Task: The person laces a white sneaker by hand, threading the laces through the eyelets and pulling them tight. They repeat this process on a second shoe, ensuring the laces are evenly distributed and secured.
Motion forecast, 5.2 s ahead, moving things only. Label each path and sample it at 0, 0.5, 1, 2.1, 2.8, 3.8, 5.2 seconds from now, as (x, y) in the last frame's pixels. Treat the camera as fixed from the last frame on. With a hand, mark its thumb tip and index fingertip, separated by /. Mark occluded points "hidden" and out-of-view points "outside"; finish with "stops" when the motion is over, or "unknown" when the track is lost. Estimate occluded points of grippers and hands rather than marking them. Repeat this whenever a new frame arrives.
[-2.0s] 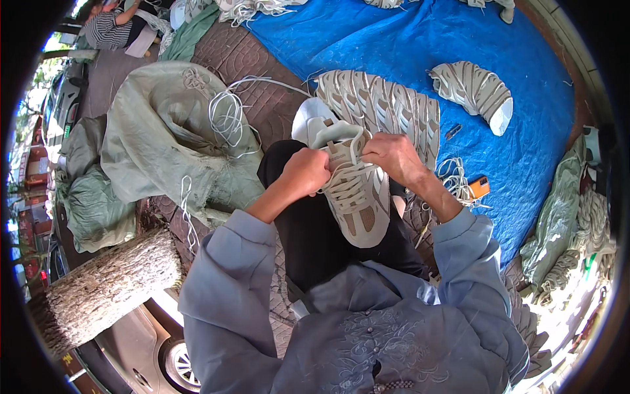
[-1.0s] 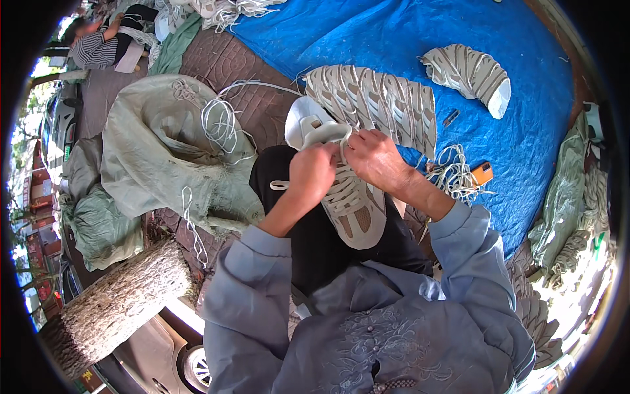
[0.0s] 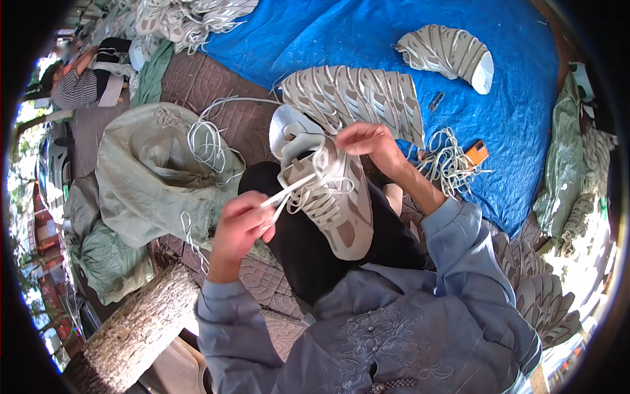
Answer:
white and tan sneaker upper: (330, 199) (337, 193) (190, 209) (168, 212) hidden (337, 149) hidden
white and tan sneaker upper: (286, 126) (286, 126) (286, 126) (249, 109) (318, 209) (334, 191) (325, 201)
white shoelace: (307, 190) (324, 197) (153, 223) (147, 231) hidden hidden hidden
white shoelace: hidden hidden hidden hidden hidden (441, 159) (319, 178)
left hand: (261, 211)/(267, 210) (313, 163)/(305, 153) (133, 199)/(147, 173) (115, 208)/(127, 188) (249, 169)/(246, 163) (291, 182)/(275, 166) (152, 201)/(156, 192)
right hand: (348, 154)/(339, 143) (348, 173)/(339, 158) (350, 139)/(341, 128) (261, 75)/(251, 71) (339, 143)/(321, 147) (431, 147)/(435, 151) (488, 172)/(490, 173)

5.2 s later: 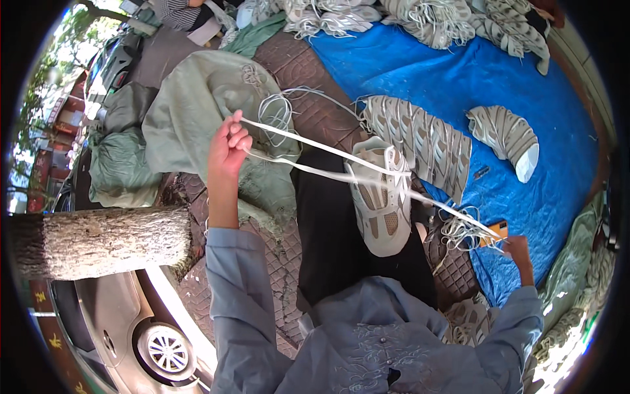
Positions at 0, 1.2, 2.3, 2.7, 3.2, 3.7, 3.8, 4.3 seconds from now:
white shoelace: (379, 177) (399, 225) (387, 218) (393, 223) (412, 223) (382, 211) stops
left hand: (226, 117)/(236, 112) (441, 289)/(451, 265) (410, 231)/(416, 235) (435, 236)/(432, 216) (395, 254)/(401, 231) stops
right hand: (505, 245)/(506, 246) (457, 139)/(446, 134) (395, 225)/(391, 217) (459, 179)/(456, 173) (427, 194)/(423, 195) (390, 209)/(392, 206) stops

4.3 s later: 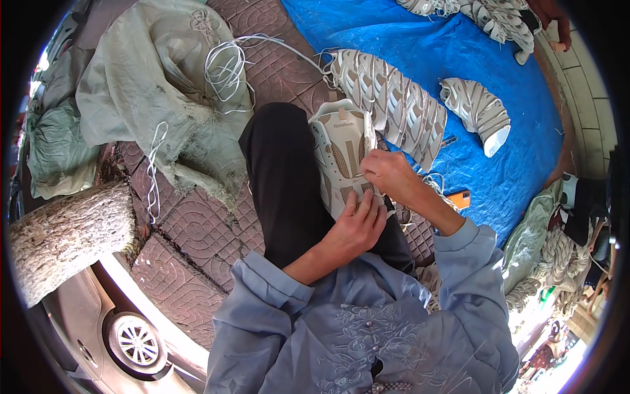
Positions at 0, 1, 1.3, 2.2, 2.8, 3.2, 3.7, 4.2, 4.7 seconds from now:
white and tan sneaker upper: (345, 160) (344, 157) (345, 158) (347, 157) (347, 147) (349, 147) (353, 160) (347, 155) (347, 160)
white shoelace: (358, 178) (351, 182) (353, 182) (349, 184) (252, 197) (252, 198) (359, 178) (368, 201) (352, 199)
left hand: (370, 226)/(380, 206) (372, 226)/(381, 205) (373, 226)/(381, 206) (371, 227)/(382, 205) (374, 224)/(385, 208) (377, 222)/(387, 207) (363, 210)/(369, 196) (345, 181)/(344, 177) (338, 182)/(335, 178)
right hand: (368, 176)/(369, 173) (364, 173)/(365, 171) (368, 171)/(368, 168) (357, 175)/(356, 172) (342, 182)/(345, 177) (339, 184)/(339, 177) (371, 168)/(370, 165) (365, 170)/(365, 167) (355, 172)/(350, 166)

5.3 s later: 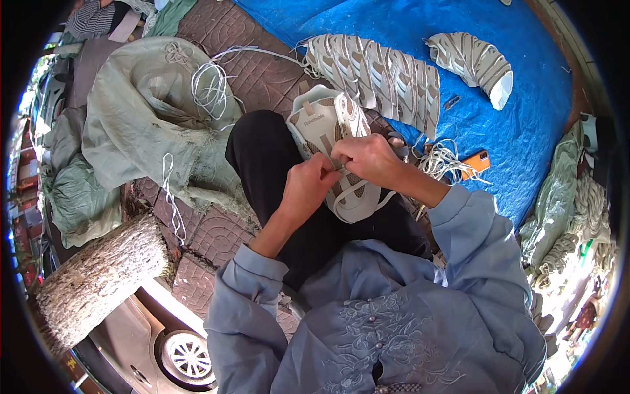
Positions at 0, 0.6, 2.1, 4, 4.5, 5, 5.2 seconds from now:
white shoelace: (346, 187) (344, 178) (336, 158) hidden (349, 131) (299, 299) (342, 163)
left hand: (332, 172)/(326, 171) (324, 164)/(321, 166) (79, 265)/(76, 254) unknown
right hand: (347, 159)/(337, 154) (352, 168)/(341, 147) (407, 179)/(408, 177) unknown

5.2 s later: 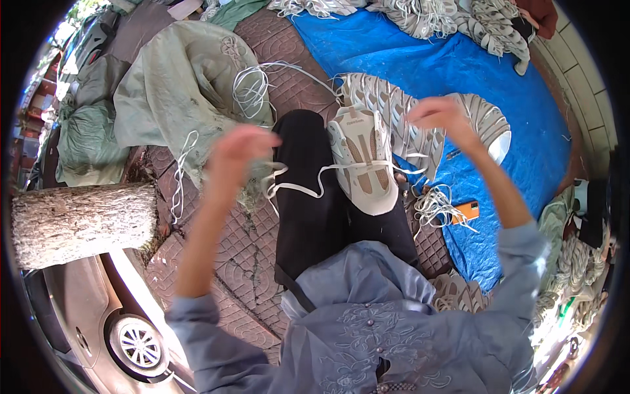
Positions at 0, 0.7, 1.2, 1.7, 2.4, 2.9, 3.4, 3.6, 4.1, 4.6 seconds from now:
white shoelace: (359, 165) (362, 179) (360, 179) (353, 181) (355, 179) (354, 182) (347, 187) (349, 186) (351, 186) (349, 191)
left hand: (263, 145)/(271, 137) (345, 181)/(344, 180) (353, 181)/(352, 179) (347, 185)/(345, 185) (349, 184)/(348, 162) (343, 187)/(341, 170) (338, 194)/(332, 185) (341, 194)/(334, 183) (348, 197)/(337, 185) (342, 198)/(334, 187)
right hand: (420, 122)/(415, 121) (367, 127)/(367, 122) (370, 178)/(370, 177) (361, 179)/(361, 178) (363, 182)/(363, 180) (366, 184)/(362, 179) (354, 183)/(354, 178) (357, 179)/(356, 173) (360, 185)/(362, 180) (353, 180)/(354, 179)

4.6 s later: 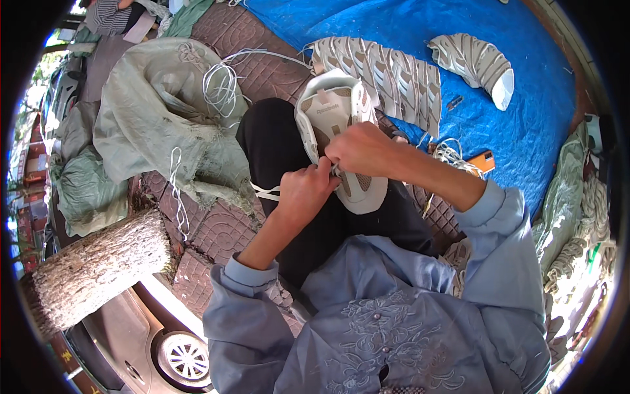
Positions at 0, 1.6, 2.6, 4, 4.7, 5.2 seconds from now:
white and tan sneaker upper: (341, 140) (343, 139) (348, 136) (351, 138) (351, 136) (354, 134)
white shoelace: (339, 174) (341, 173) (324, 167) (358, 162) (355, 166) (452, 182)
left hand: (335, 181)/(322, 172) (337, 168)/(327, 175) (290, 167)/(290, 158) (362, 138)/(360, 127) (345, 133)/(352, 123) (375, 162)/(383, 153)
right hand: (343, 159)/(344, 158) (344, 159)/(339, 158) (352, 151)/(344, 143) (376, 170)/(380, 165) (391, 194)/(394, 191) (556, 328)/(549, 330)

